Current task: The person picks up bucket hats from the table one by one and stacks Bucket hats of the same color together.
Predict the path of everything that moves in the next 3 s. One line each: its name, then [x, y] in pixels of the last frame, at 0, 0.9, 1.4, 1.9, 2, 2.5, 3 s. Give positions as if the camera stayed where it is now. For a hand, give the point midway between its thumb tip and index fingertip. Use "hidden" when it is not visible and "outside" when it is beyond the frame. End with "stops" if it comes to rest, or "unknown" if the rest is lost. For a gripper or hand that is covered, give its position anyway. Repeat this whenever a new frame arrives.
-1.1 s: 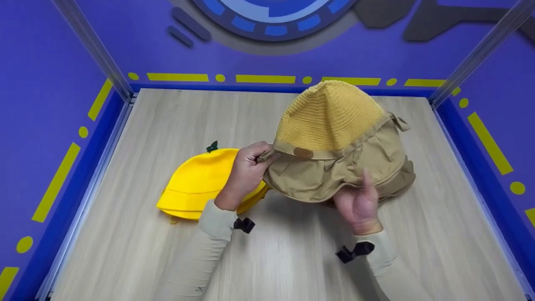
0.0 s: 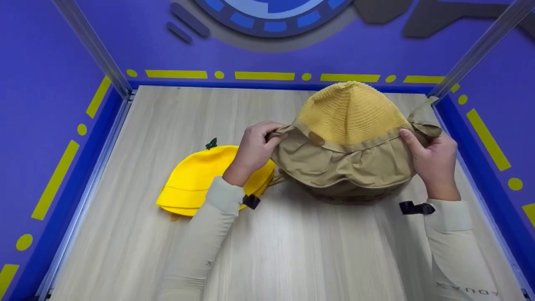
khaki bucket hat with mustard knit crown: [345, 138] [350, 156] [348, 156] [349, 156] [349, 156] [350, 159] hidden
stack of yellow bucket hats: [212, 181] [212, 181] [212, 181] [212, 181] [215, 180] [224, 162] [226, 153]
left hand: [291, 137] [298, 158] [295, 158] [254, 162] [246, 167] [251, 159] [251, 150]
right hand: [406, 134] [400, 151] [402, 147] [348, 156] [341, 164] [337, 166] unknown

